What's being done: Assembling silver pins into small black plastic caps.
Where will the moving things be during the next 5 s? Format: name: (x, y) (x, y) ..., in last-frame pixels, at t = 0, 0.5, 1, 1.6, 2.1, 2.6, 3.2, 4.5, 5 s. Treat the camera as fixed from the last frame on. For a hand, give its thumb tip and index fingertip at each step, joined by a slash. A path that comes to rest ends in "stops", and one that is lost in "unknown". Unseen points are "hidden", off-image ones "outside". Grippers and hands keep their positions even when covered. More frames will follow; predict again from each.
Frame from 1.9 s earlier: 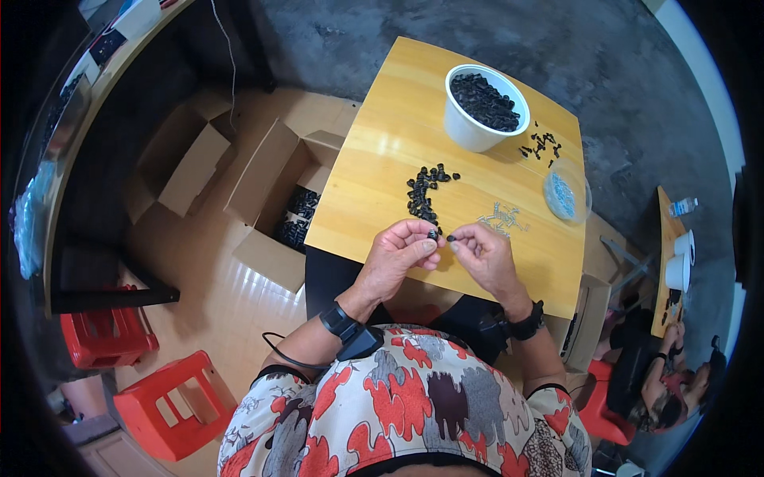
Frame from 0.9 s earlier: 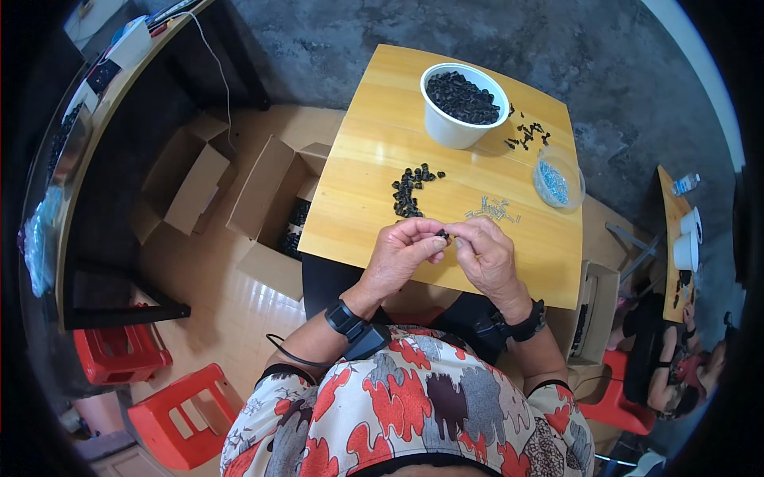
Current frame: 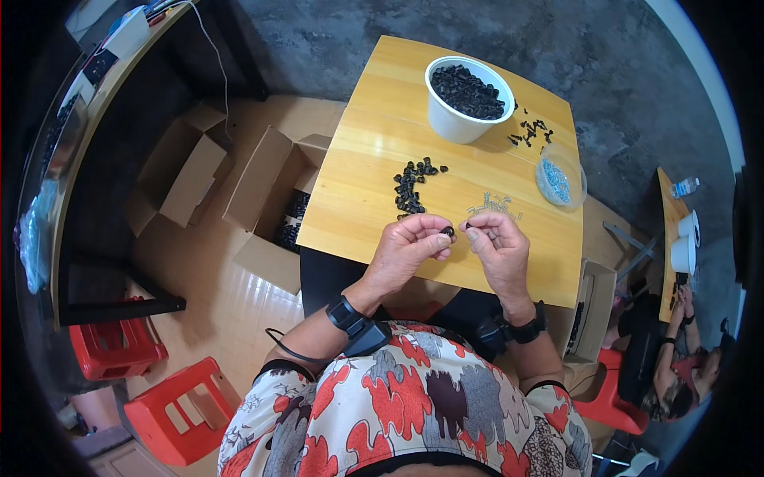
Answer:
small black plastic insert: (467, 225) (456, 236) (457, 239) hidden hidden hidden (457, 231) (460, 231) (453, 233)
left hand: (444, 237)/(447, 226) (448, 245)/(453, 236) (449, 249)/(453, 241) (445, 247)/(452, 241) (444, 240)/(450, 236) (445, 229)/(451, 226) (445, 234)/(454, 220) (450, 247)/(457, 249) (443, 247)/(451, 247)
right hand: (469, 230)/(471, 221) (457, 241)/(462, 236) (460, 242)/(465, 237) (457, 242)/(460, 238) (455, 244)/(457, 236) (445, 249)/(455, 225) (449, 245)/(460, 224) (446, 253)/(475, 240) (439, 252)/(468, 242)

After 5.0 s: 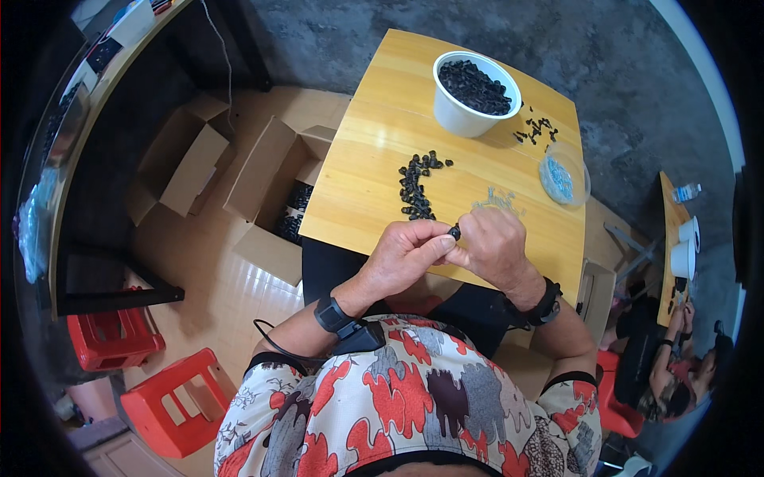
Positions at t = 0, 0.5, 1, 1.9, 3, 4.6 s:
small black plastic cap: hidden hidden hidden (435, 170) (432, 229) (446, 250)
left hand: (449, 240)/(456, 241) (441, 246)/(447, 249) (281, 202)/(286, 202) (371, 213)/(373, 206) (431, 233)/(438, 226) (450, 257)/(453, 249)
right hand: (443, 245)/(473, 236) (453, 231)/(450, 228) (439, 240)/(440, 233) (437, 178)/(440, 166) (436, 235)/(437, 232) (455, 250)/(458, 245)

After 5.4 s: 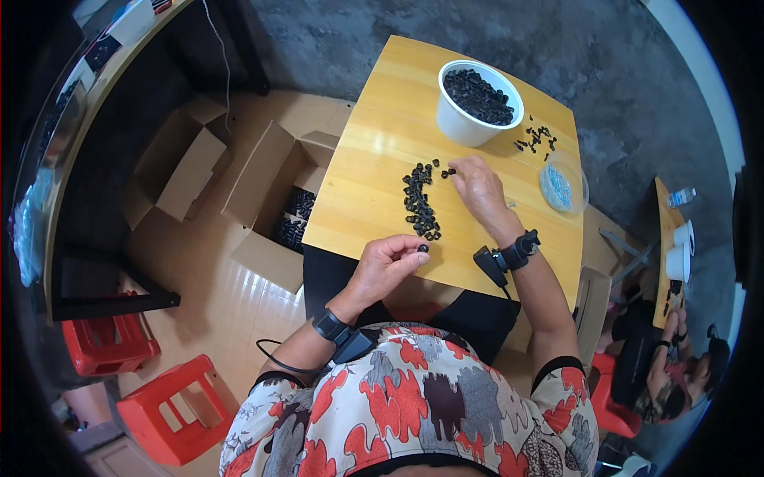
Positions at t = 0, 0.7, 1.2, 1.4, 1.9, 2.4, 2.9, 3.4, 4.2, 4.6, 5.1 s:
small black plastic cap: (423, 248) (430, 240) (440, 241) (444, 244) (446, 247) (452, 243) (450, 249) (452, 248) (451, 244) stops
small black plastic piece: (452, 171) (462, 198) (452, 236) (454, 242) (451, 245) (453, 246) (455, 247) (457, 246) (453, 241) stops
left hand: (424, 257)/(428, 246) (431, 250)/(435, 239) (440, 251)/(444, 238) (444, 253)/(448, 242) (445, 257)/(448, 246) (446, 248)/(452, 246) (445, 258)/(454, 250) (448, 258)/(454, 249) (443, 249)/(451, 246) (448, 245)/(456, 246) (448, 250)/(454, 255)
right hand: (459, 175)/(457, 164) (466, 198)/(465, 196) (457, 240)/(456, 228) (457, 246)/(452, 231) (458, 251)/(452, 225) (458, 250)/(458, 225) (458, 250)/(459, 242) (465, 249)/(467, 244) (444, 259)/(455, 236) stops

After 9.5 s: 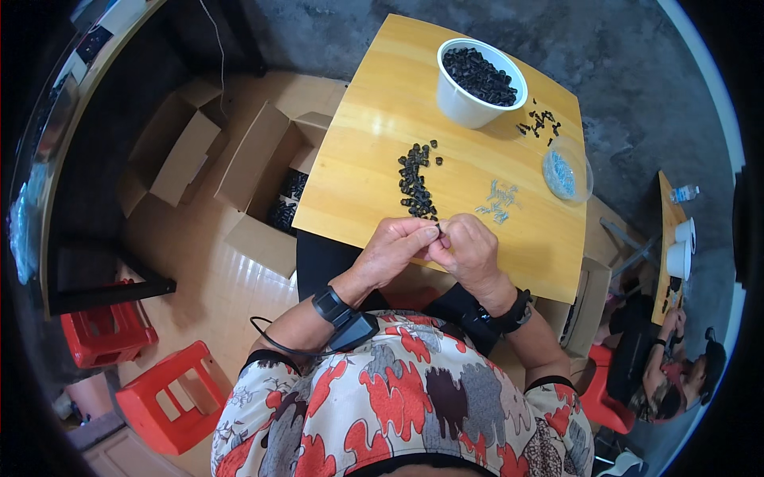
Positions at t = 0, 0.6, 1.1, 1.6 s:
small black plastic cap: (437, 227) (421, 234) (256, 181) hidden
small black plastic piece: (442, 228) (424, 234) hidden hidden
left hand: (434, 231)/(446, 234) (415, 240)/(423, 250) (258, 183)/(251, 177) (312, 175)/(315, 165)
right hand: (435, 238)/(445, 226) (430, 239)/(430, 230) (463, 240)/(464, 234) (474, 225)/(475, 219)

